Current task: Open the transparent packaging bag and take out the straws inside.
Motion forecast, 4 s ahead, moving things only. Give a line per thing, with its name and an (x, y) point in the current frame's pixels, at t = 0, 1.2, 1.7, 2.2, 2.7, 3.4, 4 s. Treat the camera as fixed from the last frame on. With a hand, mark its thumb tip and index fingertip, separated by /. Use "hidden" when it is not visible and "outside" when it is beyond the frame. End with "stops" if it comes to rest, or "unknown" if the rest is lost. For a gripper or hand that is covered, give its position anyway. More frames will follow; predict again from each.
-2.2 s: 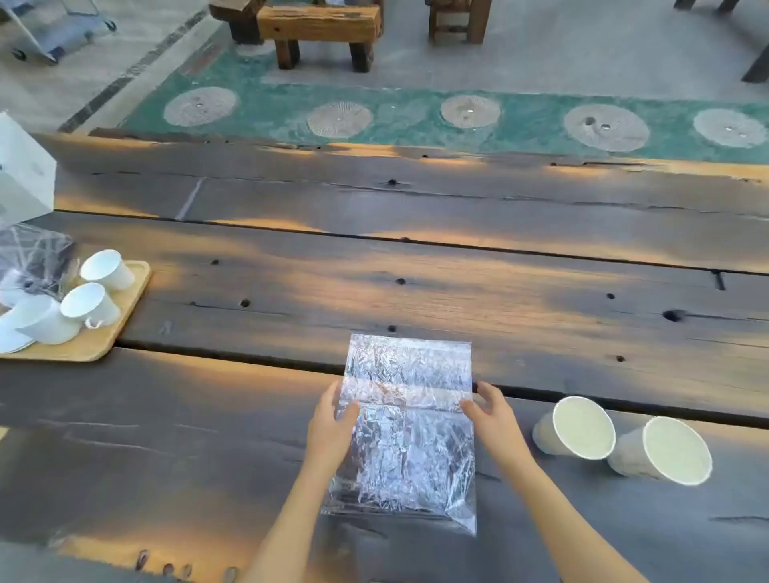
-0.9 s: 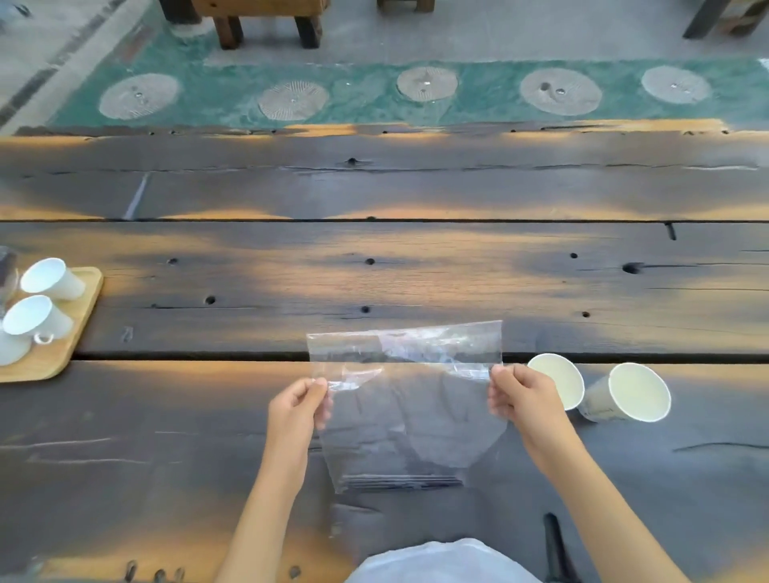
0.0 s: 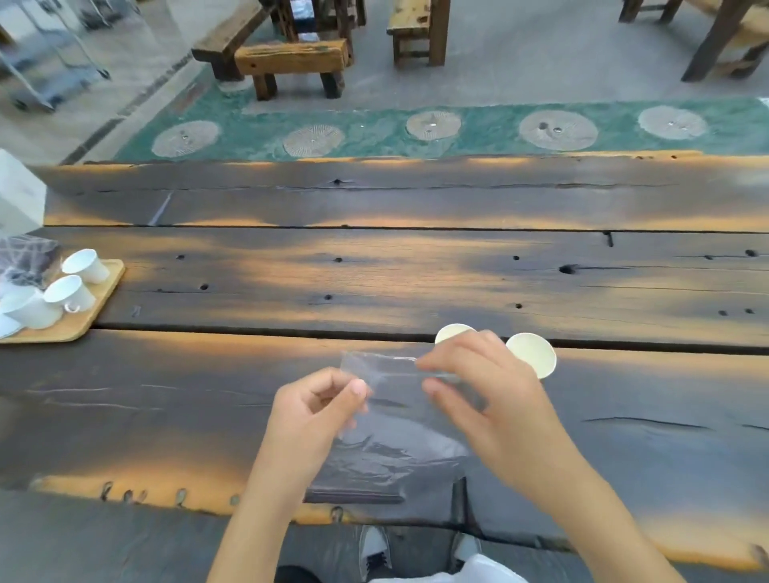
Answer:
transparent plastic bag: (387, 430) (368, 423) (396, 421) (391, 397) (378, 368) (420, 369) (401, 386)
bunch of black straws: (353, 495) hidden (369, 449) (381, 454) (375, 428) (462, 429) (473, 446)
bunch of clear-wrapped straws: (353, 495) hidden (369, 449) (381, 454) (375, 428) (462, 429) (473, 446)
left hand: (361, 382)/(370, 399) (371, 369)/(371, 392) (364, 377)/(362, 399) (369, 346)/(368, 351) (283, 301)/(296, 315) (368, 339)/(357, 313) (394, 310)/(385, 323)
right hand: (429, 376)/(420, 367) (375, 367)/(378, 370) (398, 340)/(399, 351) (457, 308)/(458, 284) (473, 319)/(468, 342) (473, 318)/(468, 349) (458, 334)/(461, 361)

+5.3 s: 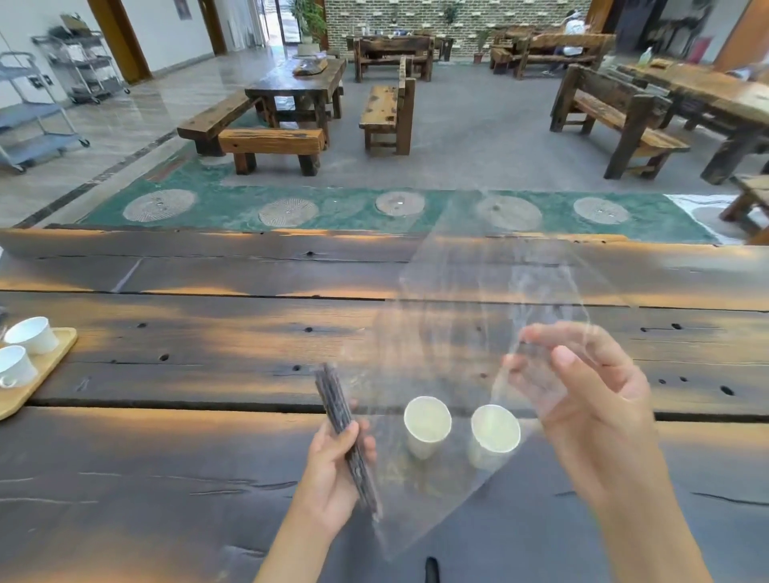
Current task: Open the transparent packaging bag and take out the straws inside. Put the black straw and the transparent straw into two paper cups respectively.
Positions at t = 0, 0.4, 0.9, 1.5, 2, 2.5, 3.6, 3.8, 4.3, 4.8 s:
transparent plastic bag: (463, 361) (404, 393) (364, 398) (388, 436) (436, 448) (462, 467) (429, 497) (406, 483) (306, 443) (240, 432)
bunch of black straws: (347, 439) (275, 413) (234, 416) (256, 431) (289, 435) (318, 429) (355, 468) (348, 458) (352, 389) (373, 348)
bunch of clear-wrapped straws: (347, 439) (275, 413) (234, 416) (256, 431) (289, 435) (319, 429) (356, 468) (349, 458) (354, 390) (380, 348)
left hand: (361, 429)/(360, 411) (297, 417)/(292, 394) (259, 420)/(251, 393) (276, 422)/(280, 419) (289, 422)/(305, 414) (320, 421)/(332, 417) (294, 430)/(298, 438) (255, 438)/(259, 443) (195, 468)/(203, 464) (174, 503)/(181, 498)
right hand: (553, 353)/(541, 339) (530, 347)/(514, 298) (471, 356)/(469, 357) (472, 374)/(484, 384) (526, 357)/(469, 392) (383, 462)/(364, 418) (346, 434)/(357, 453) (341, 420)/(358, 446) (356, 373)/(361, 380) (383, 337)/(392, 338)

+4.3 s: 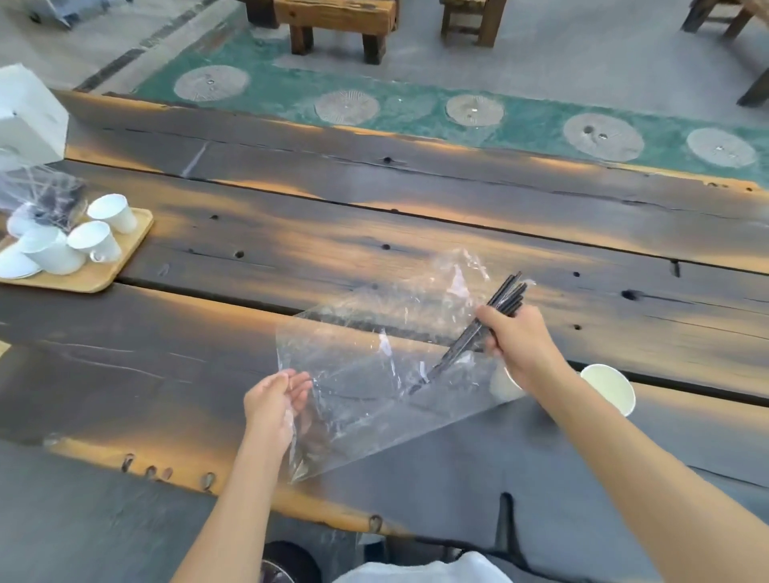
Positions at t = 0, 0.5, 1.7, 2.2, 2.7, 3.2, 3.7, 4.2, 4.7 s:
transparent plastic bag: (390, 367) (321, 344) (304, 344) stops
bunch of black straws: (475, 331) (492, 285) (424, 395) (425, 397) (429, 400) (410, 393) (394, 394) (396, 394) (375, 394)
bunch of clear-wrapped straws: (475, 331) (498, 286) (434, 399) stops
left hand: (289, 375)/(297, 373) (264, 400)/(270, 396) (383, 394)/(387, 390) (394, 386)/(394, 389) (420, 398)/(413, 396) (411, 382)/(417, 397) (402, 385)/(409, 391) (402, 381)/(410, 384) (381, 379)/(388, 381)
right hand: (476, 312)/(485, 322) (502, 274)/(515, 278) (462, 401)/(456, 404) (462, 406)/(470, 408) (460, 408)/(461, 409) (423, 387)/(425, 388) (441, 393)/(436, 395) (434, 392)/(436, 398) (421, 381)/(420, 389)

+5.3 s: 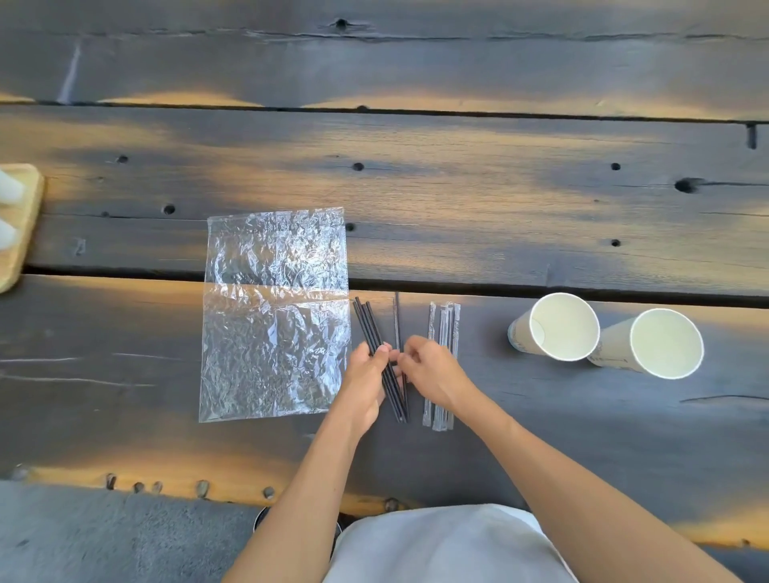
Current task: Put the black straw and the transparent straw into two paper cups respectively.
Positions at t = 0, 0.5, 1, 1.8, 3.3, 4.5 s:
bunch of black straws: (380, 359) (430, 358) (506, 349) (606, 331) (586, 321) (586, 321)
bunch of clear-wrapped straws: (442, 361) (442, 361) (442, 361) (442, 361) (439, 384) outside
left hand: (385, 349)/(382, 348) (444, 334)/(450, 357) (498, 366)/(492, 381) (397, 365)/(397, 357) (438, 370)/(433, 366) (491, 405)/(487, 331)
right hand: (402, 353)/(407, 366) (445, 330)/(447, 334) (504, 349)/(500, 361) (625, 324)/(618, 326) (441, 367)/(441, 365) outside

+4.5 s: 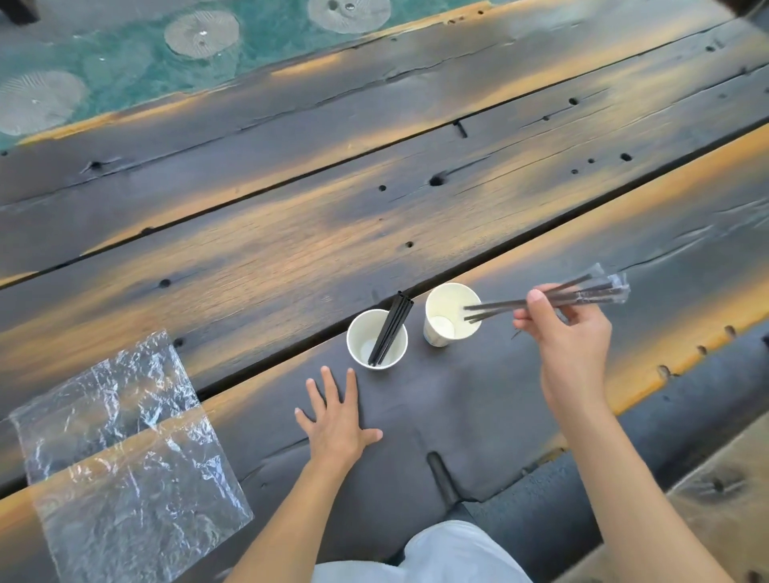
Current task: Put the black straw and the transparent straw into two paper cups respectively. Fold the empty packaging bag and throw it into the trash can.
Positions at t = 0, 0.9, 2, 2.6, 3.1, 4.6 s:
transparent plastic bag: (130, 463) (130, 463) (236, 431) (259, 421) (269, 417) (273, 483)
bunch of clear-wrapped straws: (547, 301) (470, 302) stops
left hand: (379, 429)/(345, 368) (372, 424)/(342, 370) (317, 479)/(292, 457) (216, 525)/(217, 525) (156, 428)/(137, 418) (189, 575)/(172, 567)
right hand: (536, 294)/(533, 292) (491, 320)/(511, 309) (319, 445)/(329, 447) (330, 406)/(329, 405) (302, 346)/(298, 338) (332, 423)/(326, 402)

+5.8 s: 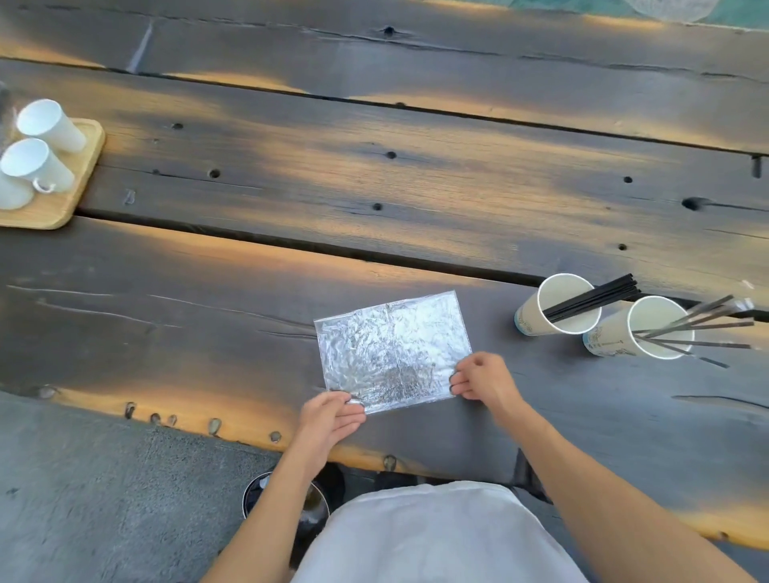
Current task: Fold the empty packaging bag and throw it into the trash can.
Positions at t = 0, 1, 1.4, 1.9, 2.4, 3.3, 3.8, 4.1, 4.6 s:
transparent plastic bag: (394, 352) (418, 355) (411, 358) (391, 358) (391, 348) (387, 385) (353, 374) (326, 367) (181, 509)
left hand: (345, 400)/(352, 398) (376, 339)/(369, 317) (379, 341)/(375, 346) (352, 342)/(355, 341) (318, 332)/(319, 346) (265, 328)/(277, 336) (256, 350)/(230, 327) (254, 416)/(264, 408) (160, 581)/outside
right hand: (469, 373)/(459, 373) (463, 355)/(442, 339) (482, 344)/(466, 331) (431, 332)/(435, 344) (444, 312)/(450, 328) (475, 306)/(464, 315) (410, 353)/(399, 324) (383, 334)/(369, 320) (235, 441)/(232, 458)

